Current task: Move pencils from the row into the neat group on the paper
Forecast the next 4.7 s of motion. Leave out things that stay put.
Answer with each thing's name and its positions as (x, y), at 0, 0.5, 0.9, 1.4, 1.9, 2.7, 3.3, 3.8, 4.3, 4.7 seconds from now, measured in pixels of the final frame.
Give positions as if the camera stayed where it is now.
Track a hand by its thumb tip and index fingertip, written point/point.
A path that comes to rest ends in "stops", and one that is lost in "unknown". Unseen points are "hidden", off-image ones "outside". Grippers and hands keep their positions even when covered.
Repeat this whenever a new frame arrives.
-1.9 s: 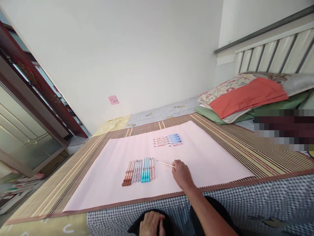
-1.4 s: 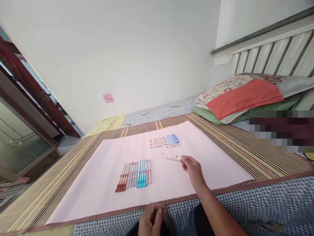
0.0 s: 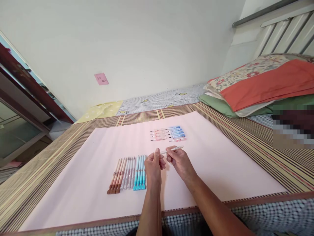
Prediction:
translucent pink pen barrel: (171, 151) (172, 150) (172, 150) (172, 150) (172, 151) (177, 150) (179, 148) (159, 164) (161, 168) (160, 168)
thin white pen refill: hidden hidden hidden hidden hidden (164, 150) (157, 144) (151, 141) (167, 145) (174, 144)
left hand: (158, 148)/(163, 158) (161, 149)/(163, 154) (162, 150)/(161, 151) (159, 147)/(163, 155) (161, 148)/(162, 151) (157, 149)/(156, 150) (150, 150)/(150, 149) (148, 149)/(147, 152) (160, 151)/(160, 153) (161, 152)/(160, 152)
right hand: (167, 149)/(168, 153) (169, 148)/(171, 153) (170, 148)/(171, 152) (169, 149)/(170, 153) (170, 148)/(171, 152) (175, 146)/(173, 147) (176, 146)/(175, 146) (152, 164)/(159, 164) (170, 143)/(169, 142) (179, 139)/(178, 142)

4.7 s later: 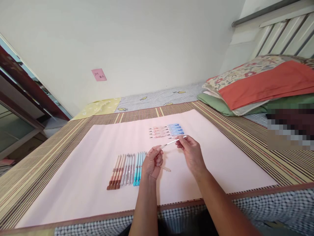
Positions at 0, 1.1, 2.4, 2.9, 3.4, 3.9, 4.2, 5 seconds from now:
thin white pen refill: (174, 141) (174, 143) (181, 137) (180, 137) (180, 137) (185, 135) (182, 138) (181, 145)
right hand: (178, 136)/(178, 139) (169, 147)/(167, 144) (186, 140)/(184, 139) (186, 138)/(183, 138) (184, 138)/(182, 138) (190, 127)/(186, 133) (186, 134)/(186, 138) (190, 144)/(190, 145)

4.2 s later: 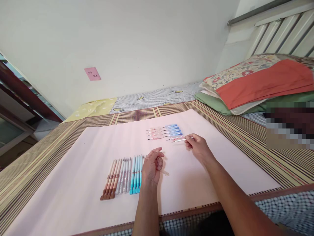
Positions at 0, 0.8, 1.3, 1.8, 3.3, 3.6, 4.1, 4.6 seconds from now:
thin white pen refill: (181, 140) (180, 146) (178, 143) (178, 142) (175, 143) stops
right hand: (185, 136)/(185, 139) (189, 146)/(189, 146) (188, 143)/(186, 146) (187, 141)/(187, 143) (189, 144)/(188, 141) stops

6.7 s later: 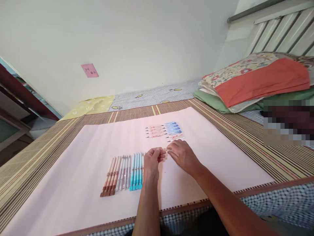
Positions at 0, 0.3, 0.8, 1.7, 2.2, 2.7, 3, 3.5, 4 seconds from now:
translucent pink pen barrel: (167, 151) (171, 148) (179, 142) stops
left hand: (161, 146)/(162, 149) (152, 143)/(156, 146) (156, 144)/(159, 146) (156, 145)/(159, 147) (157, 145)/(159, 147) (157, 145)/(159, 147) (157, 145)/(159, 147) (158, 145)/(160, 147) (163, 146)/(166, 146)
right hand: (169, 150)/(168, 151) (176, 147)/(174, 147) (183, 141)/(180, 142) (182, 139)/(180, 141) (183, 139)/(181, 140) (191, 140)/(186, 137) (187, 140)/(185, 139) (186, 140)/(186, 138) (183, 141)/(179, 138)

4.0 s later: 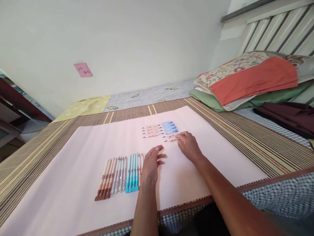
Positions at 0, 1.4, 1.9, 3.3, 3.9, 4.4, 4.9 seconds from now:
translucent pink pen barrel: hidden (143, 172) (143, 172) (165, 160) (165, 150) (173, 151) (174, 152)
left hand: (159, 146)/(162, 146) outside/(129, 235) outside unknown
right hand: (180, 140)/(175, 137) (156, 205)/(150, 204) (144, 189)/(139, 179) (175, 152)/(174, 156) (173, 147)/(170, 147) (169, 148)/(169, 151) (168, 150)/(166, 152)

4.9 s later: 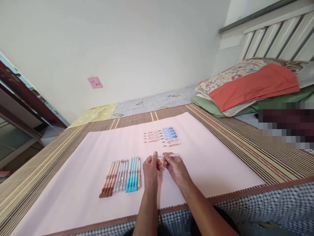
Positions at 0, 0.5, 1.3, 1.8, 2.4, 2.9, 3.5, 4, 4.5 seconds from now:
translucent pink pen barrel: (169, 155) (170, 156) (171, 156) (172, 156) (172, 156) (172, 156) (175, 156) (176, 155) (173, 155)
thin white pen refill: hidden hidden hidden hidden hidden hidden (162, 155) (158, 155) (157, 150)
left hand: (156, 151)/(159, 161) (157, 151)/(159, 157) (160, 151)/(161, 158) (162, 152)/(162, 155) (161, 152)/(161, 153) (159, 151)/(160, 154) (154, 152)/(153, 157) (146, 151)/(145, 158) (144, 151)/(145, 155)
right hand: (165, 154)/(164, 156) (166, 154)/(165, 155) (167, 153)/(167, 154) (168, 153)/(167, 154) (168, 153)/(168, 154) (167, 154)/(167, 154) (170, 152)/(171, 154) (170, 152)/(171, 154) (169, 154)/(168, 154)

